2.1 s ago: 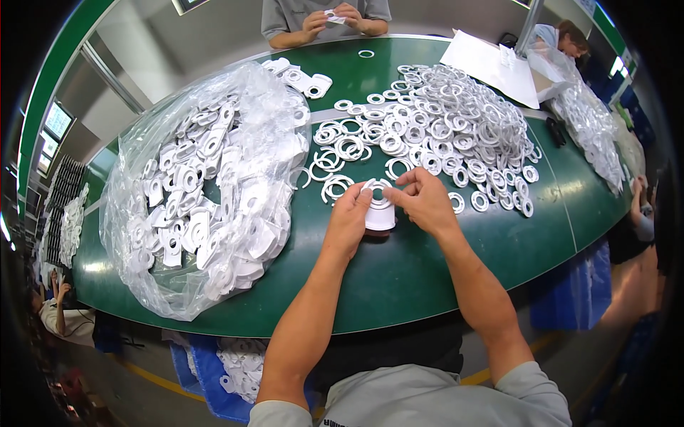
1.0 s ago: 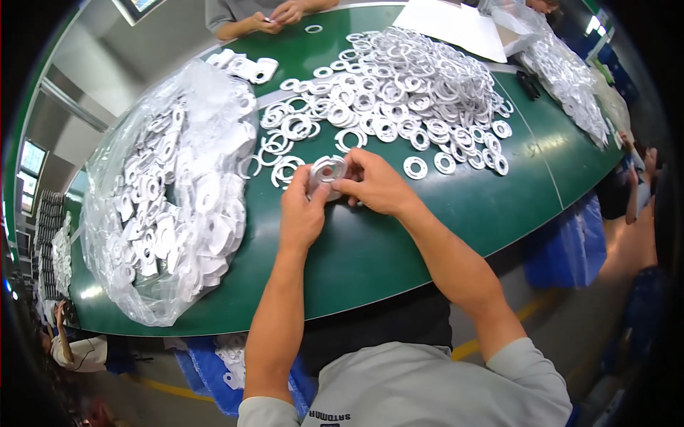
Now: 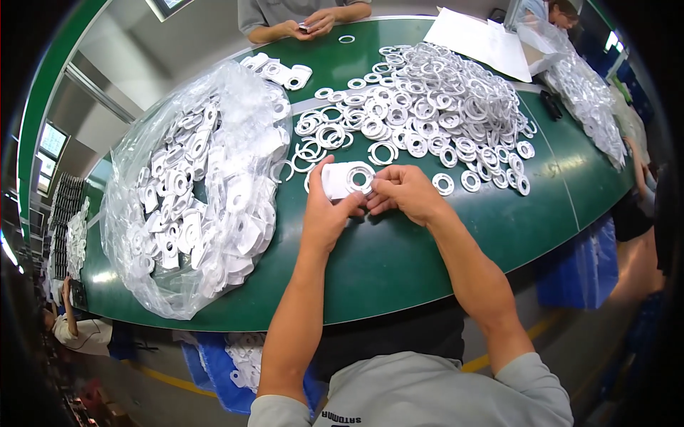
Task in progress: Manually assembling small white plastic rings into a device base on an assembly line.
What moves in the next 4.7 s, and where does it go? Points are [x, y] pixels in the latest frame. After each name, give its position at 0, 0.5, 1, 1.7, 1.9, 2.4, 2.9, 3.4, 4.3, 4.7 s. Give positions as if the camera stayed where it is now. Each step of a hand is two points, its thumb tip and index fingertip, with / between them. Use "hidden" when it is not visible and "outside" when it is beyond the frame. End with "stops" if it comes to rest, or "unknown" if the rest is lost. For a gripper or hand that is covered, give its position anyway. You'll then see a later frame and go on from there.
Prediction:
white plastic device base: [346, 180] [341, 197] [349, 200] [353, 212] [264, 320] hidden hidden hidden hidden hidden
white plastic device base: hidden hidden hidden hidden hidden [203, 211] [161, 202] [356, 174] [313, 186] [337, 193]
left hand: [355, 190]/[334, 161] [352, 189]/[343, 167] [352, 192]/[351, 179] [351, 209]/[350, 203] [261, 312]/[263, 294] [204, 228]/[194, 197] [154, 203]/[139, 209] [350, 171]/[354, 160] [301, 171]/[306, 167] [337, 181]/[339, 174]
right hand: [372, 184]/[371, 188] [376, 188]/[365, 165] [366, 186]/[364, 175] [369, 177]/[369, 179] [389, 161]/[381, 169] [419, 140]/[414, 148] [441, 138]/[445, 137] [415, 144]/[416, 138] [370, 152]/[372, 150] [358, 180]/[360, 175]

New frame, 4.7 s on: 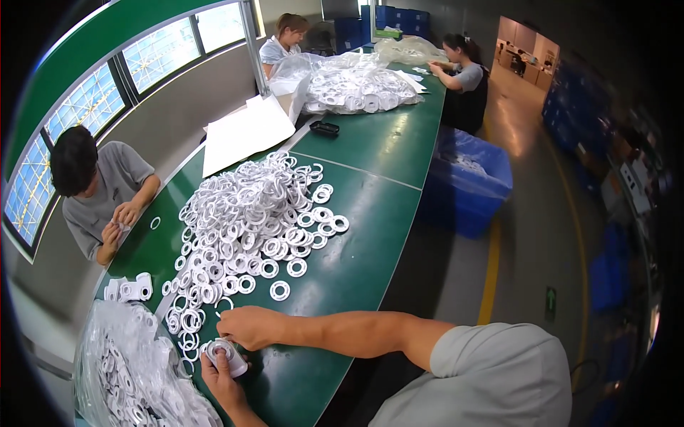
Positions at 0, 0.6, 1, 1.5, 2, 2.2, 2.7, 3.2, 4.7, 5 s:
white plastic device base: [227, 359] [224, 349] [240, 348] [242, 347] [244, 343] [240, 350] [227, 353] [234, 351] [248, 352] [255, 386]
white plastic split ring: hidden hidden [228, 329] [232, 338] [236, 335] [233, 343] [224, 350] [230, 342] hidden hidden
white plastic washer ring: [221, 349] [216, 343] [232, 340] hidden hidden hidden hidden hidden hidden hidden
left hand: [218, 353]/[217, 345] [215, 350]/[216, 339] [213, 348]/[227, 333] [220, 345]/[229, 332] [232, 346]/[229, 332] [234, 351]/[228, 337] [230, 356]/[210, 335] [230, 354]/[221, 337] [239, 342]/[240, 338] [249, 386]/[244, 379]
right hand: [230, 340]/[229, 335] [227, 310]/[229, 313] [233, 318]/[235, 317] [236, 330]/[243, 328] [243, 341]/[238, 326] [238, 349]/[237, 334] [235, 354]/[229, 334] [241, 338]/[239, 338] [236, 326]/[245, 326] [235, 324]/[243, 328]

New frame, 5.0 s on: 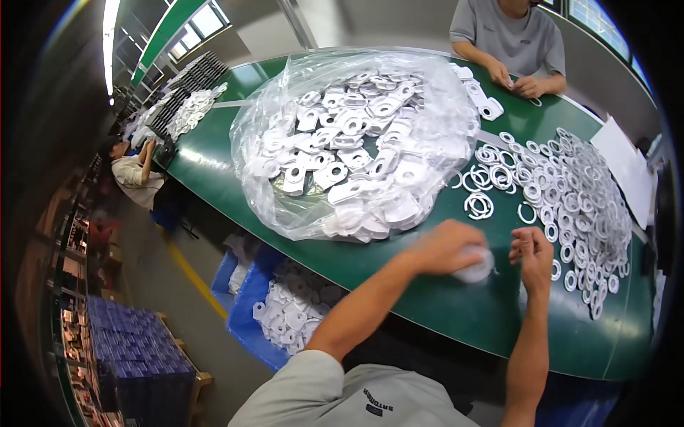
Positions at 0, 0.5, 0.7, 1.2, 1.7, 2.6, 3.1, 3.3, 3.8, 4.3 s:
white plastic device base: [294, 179] [294, 173] [288, 157] [483, 203] [486, 221] [484, 214] [484, 215] [489, 222] [493, 231] [492, 232]
white plastic split ring: [527, 212] [527, 212] [527, 212] [527, 212] [527, 212] [508, 217] [504, 223] [513, 230] [501, 221] [497, 222]
white plastic washer ring: hidden hidden hidden hidden [531, 211] [487, 203] [488, 206] [493, 213] hidden hidden
left hand: [476, 259]/[476, 250] [297, 178]/[283, 173] [298, 170]/[280, 156] [472, 178]/[488, 189] [482, 197]/[492, 204] [487, 201]/[492, 200] [495, 219]/[492, 205] [497, 214]/[498, 211] [489, 200]/[503, 213] [492, 205]/[503, 215]
right hand: [526, 230]/[518, 236] [541, 224]/[530, 234] [549, 223]/[539, 231] [533, 220]/[538, 212] [542, 216]/[542, 216] [519, 222]/[518, 222] [510, 229]/[515, 219] [525, 227]/[521, 226] [515, 226]/[512, 232] [510, 228]/[511, 238]

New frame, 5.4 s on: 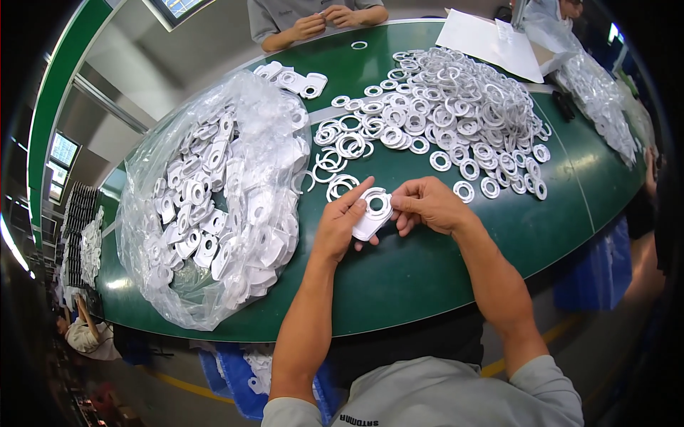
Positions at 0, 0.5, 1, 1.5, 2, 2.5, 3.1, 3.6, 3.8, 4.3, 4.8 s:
white plastic device base: [372, 215] [372, 209] [372, 220] [370, 223] [267, 362] hidden hidden hidden hidden hidden hidden
white plastic device base: [206, 251] [206, 251] [206, 251] [206, 251] [206, 251] [183, 244] [366, 191] [374, 207] [337, 186] [310, 184] [334, 188]
white plastic split ring: hidden hidden hidden hidden hidden hidden hidden hidden hidden [354, 178] [374, 168]
white plastic washer ring: hidden hidden hidden hidden hidden hidden [439, 161] [373, 194] [329, 174] [303, 175] [328, 177]
left hand: [366, 201]/[370, 182] [365, 197]/[370, 193] [369, 206]/[371, 209] [367, 207]/[368, 211] [184, 305]/[187, 300] [194, 247]/[187, 247] [380, 198]/[357, 166] [374, 201]/[371, 185] [319, 178]/[327, 168] [296, 176]/[305, 170] [323, 177]/[333, 176]
right hand: [393, 199]/[391, 206] [392, 199]/[381, 178] [382, 203]/[387, 202] [378, 207]/[385, 207] [419, 163]/[415, 177] [427, 156]/[425, 165] [439, 173]/[445, 164] [389, 204]/[385, 197] [392, 187]/[385, 180] [363, 180]/[366, 174] [384, 158]/[385, 155]

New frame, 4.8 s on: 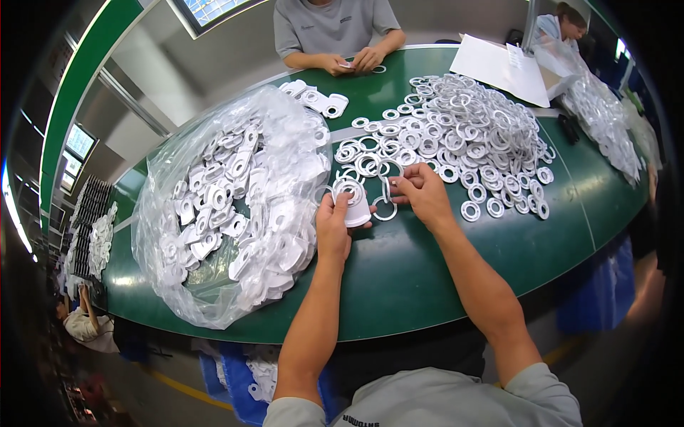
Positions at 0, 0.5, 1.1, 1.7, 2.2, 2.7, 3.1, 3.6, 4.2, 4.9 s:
white plastic device base: [352, 203] [357, 209] [365, 209] [367, 212] [369, 209] [371, 209] [377, 211] [378, 210] [369, 217] [373, 222]
white plastic split ring: [389, 187] [375, 198] [392, 184] [375, 193] [369, 198] [370, 199] [378, 202] [378, 203] [373, 208] [376, 214]
white plastic split ring: [384, 208] [387, 198] [390, 185] stops
white plastic washer ring: [347, 192] [354, 198] [364, 199] [366, 202] hidden hidden hidden hidden hidden hidden
left hand: [343, 192]/[351, 191] [348, 195]/[355, 196] [356, 196]/[366, 197] [355, 195]/[368, 198] [351, 194]/[368, 197] [358, 197]/[370, 196] [368, 205]/[371, 196] [373, 209]/[371, 197] [359, 203]/[364, 189] [364, 209]/[367, 194]
right hand: [399, 177]/[399, 175] [379, 212]/[381, 211] [402, 184]/[403, 182] [393, 188]/[392, 188] [383, 195]/[387, 200] [381, 197]/[388, 201] [375, 217]/[388, 206] [380, 215]/[391, 205] [387, 210]/[383, 211] [387, 215]/[384, 217]

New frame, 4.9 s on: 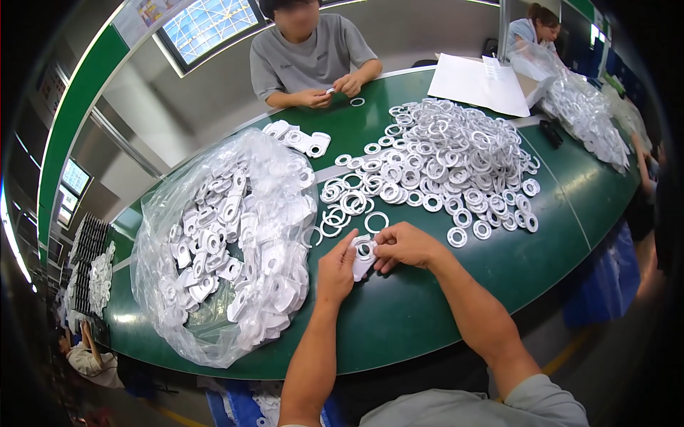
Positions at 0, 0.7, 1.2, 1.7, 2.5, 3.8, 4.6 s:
white plastic device base: [362, 258] [362, 259] [360, 260] [353, 246] [352, 250] [355, 249] [344, 257]
white plastic split ring: [364, 250] [365, 250] [363, 251] [359, 237] [360, 245] [363, 245] [350, 248]
left hand: [352, 246]/[355, 231] [352, 246]/[355, 232] [353, 247]/[358, 233] [354, 245]/[349, 229] [355, 250]/[351, 231] [366, 259]/[354, 237] [342, 245]/[344, 241]
right hand: [375, 250]/[373, 252] [375, 251]/[373, 252] [374, 252]/[373, 253] [373, 238]/[369, 234] [374, 244]/[371, 234] [372, 250]/[370, 241] [363, 247]/[353, 234]

